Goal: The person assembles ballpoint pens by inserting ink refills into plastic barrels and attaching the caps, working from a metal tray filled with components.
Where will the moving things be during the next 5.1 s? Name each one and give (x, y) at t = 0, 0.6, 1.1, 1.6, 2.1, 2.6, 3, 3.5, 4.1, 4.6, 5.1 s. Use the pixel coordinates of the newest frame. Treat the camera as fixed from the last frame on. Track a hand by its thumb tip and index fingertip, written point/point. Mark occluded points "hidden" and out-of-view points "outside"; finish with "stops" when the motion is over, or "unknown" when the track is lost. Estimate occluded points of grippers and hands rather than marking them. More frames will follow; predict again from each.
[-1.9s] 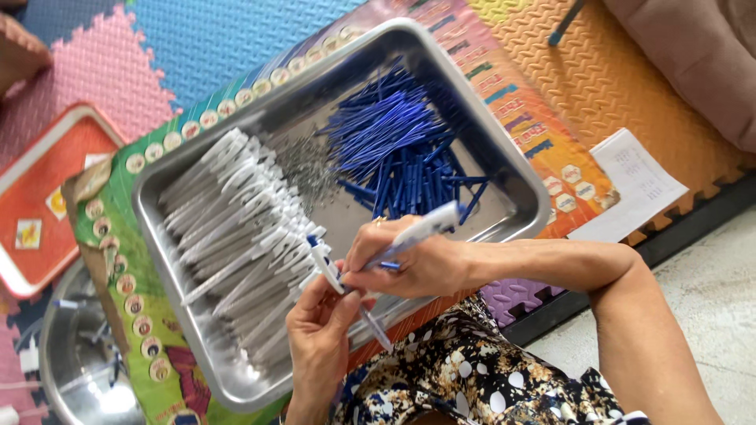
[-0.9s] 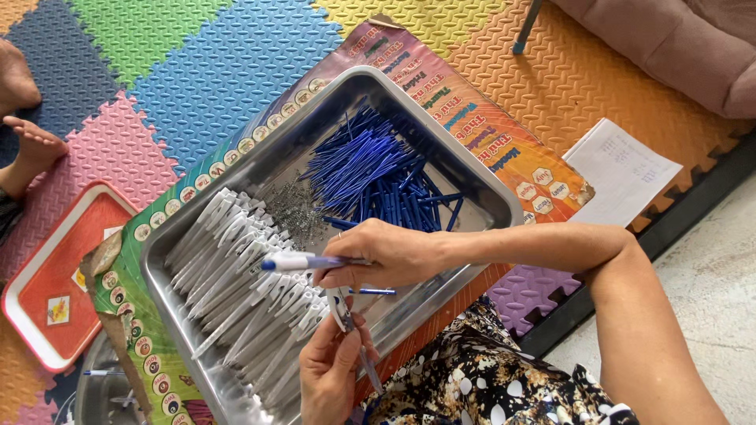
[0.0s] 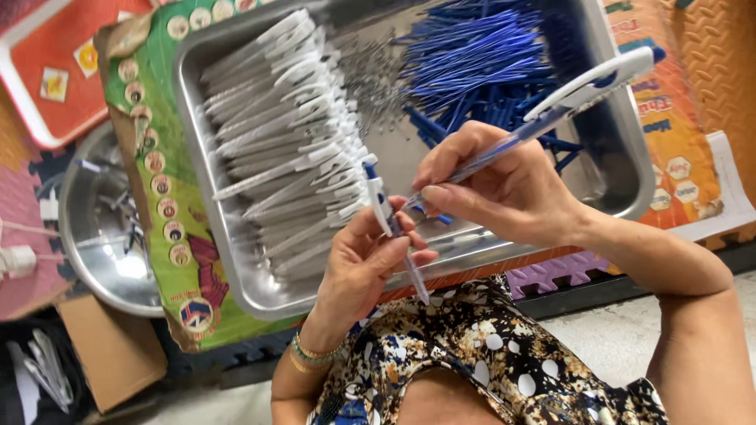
white and blue ballpoint pen: (532, 128) (510, 166) (494, 268) (452, 147) outside outside outside (543, 78) outside (560, 0) outside
clear pen barrel with white clip: (397, 234) (393, 232) (392, 228) (405, 240) (413, 267) (412, 281) (413, 282) (411, 281) (412, 280) (410, 277) (397, 271)
blue ink refill with plunger: hidden hidden hidden hidden (456, 121) (496, 111) (517, 112) (482, 135) (482, 118) (472, 123) (463, 96)
left hand: (404, 241)/(405, 203) (400, 241)/(401, 197) (402, 230)/(395, 191) (412, 248)/(421, 208) (420, 269)/(417, 192) (424, 277)/(425, 191) (423, 278)/(427, 196) (423, 277)/(426, 194) (423, 277)/(427, 192) (423, 271)/(422, 186) (408, 267)/(418, 234)
right hand: (436, 194)/(435, 182) (409, 220)/(422, 197) (399, 235)/(409, 238) (425, 157)/(400, 155) (491, 22)/(488, 42) outside/(572, 12) outside (537, 104)/(538, 97) (535, 33)/(523, 33) (515, 58)/(505, 51) outside

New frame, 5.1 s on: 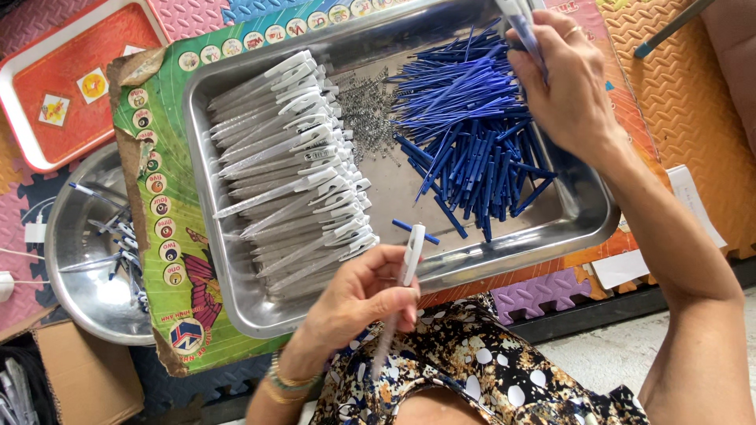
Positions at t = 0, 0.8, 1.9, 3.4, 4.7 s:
white and blue ballpoint pen: (529, 41) (394, 94) (420, 98) (392, 207) (487, 170)
clear pen barrel with white clip: (399, 297) (255, 164) hidden hidden hidden
clear pen barrel with white clip: hidden hidden hidden (369, 277) (391, 245)
left hand: (410, 293)/(418, 261) (300, 154)/(296, 161) (223, 238)/(218, 205) (371, 291)/(374, 258) (393, 251)/(392, 210)
right hand: (511, 53)/(510, 41) (387, 144)/(375, 142) (419, 116)/(417, 101) (408, 233)/(387, 221) (406, 225)/(410, 205)

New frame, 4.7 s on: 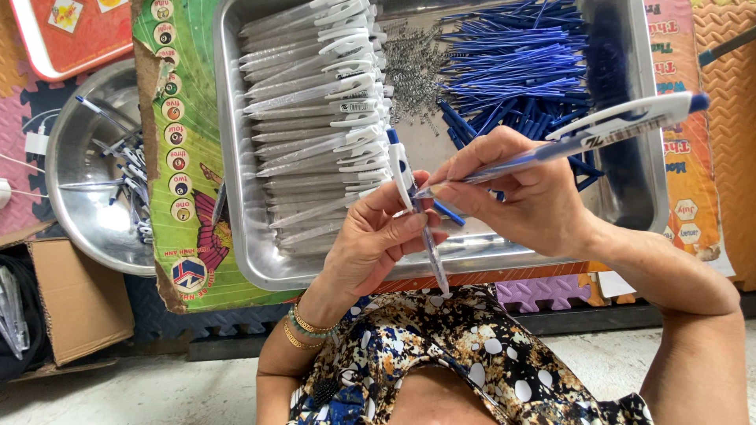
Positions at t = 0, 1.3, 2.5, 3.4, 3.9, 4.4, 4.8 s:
white and blue ballpoint pen: (555, 149) (467, 87) (643, 69) (596, 20) (468, 75) (433, 99) (450, 90)
clear pen barrel with white clip: (419, 215) (438, 244) (443, 257) (397, 242) (384, 228) (392, 219) (354, 155)
blue ink refill with plunger: hidden hidden (530, 151) (509, 105) hidden hidden hidden
left hand: (421, 221)/(425, 179) (443, 251)/(461, 192) (450, 257)/(471, 194) (411, 233)/(431, 212) (397, 202)/(407, 184) (399, 214)/(417, 158) (372, 157)/(384, 144)
right hand: (447, 195)/(457, 174) (457, 133)/(455, 152) (607, 79)/(604, 86) (567, 15)/(565, 43) (461, 113)/(441, 122) (424, 128)/(410, 153) (435, 110)/(413, 135)

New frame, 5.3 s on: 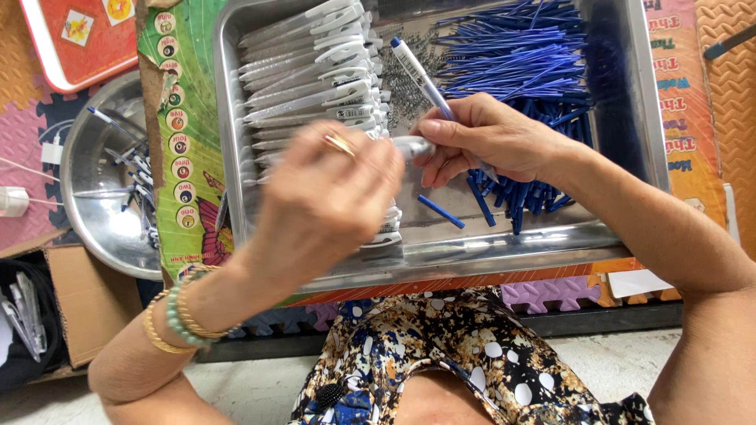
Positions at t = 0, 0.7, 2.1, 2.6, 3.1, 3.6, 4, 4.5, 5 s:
white and blue ballpoint pen: (439, 104) (415, 62) (437, 88) (481, 42) (485, 55) (604, 62) (593, 66) (570, 73) (571, 162)
white and blue ballpoint pen: hidden hidden hidden (170, 140) (430, 136) (421, 127) stops
left hand: (394, 152)/(390, 151) (342, 209)/(317, 153) (227, 151)/(217, 148) (165, 118)/(153, 89) (428, 140)/(443, 110) (426, 130)/(444, 87) (429, 138)/(451, 93) (438, 142)/(443, 97) (436, 131)/(444, 87)
right hand: (428, 126)/(412, 145) (410, 96)/(393, 74) (432, 113)/(420, 107) (455, 74)/(456, 108) (448, 89)/(434, 94) (478, 107)/(485, 84) (468, 100)/(494, 82) (447, 104)/(471, 89) (480, 119)/(471, 123)

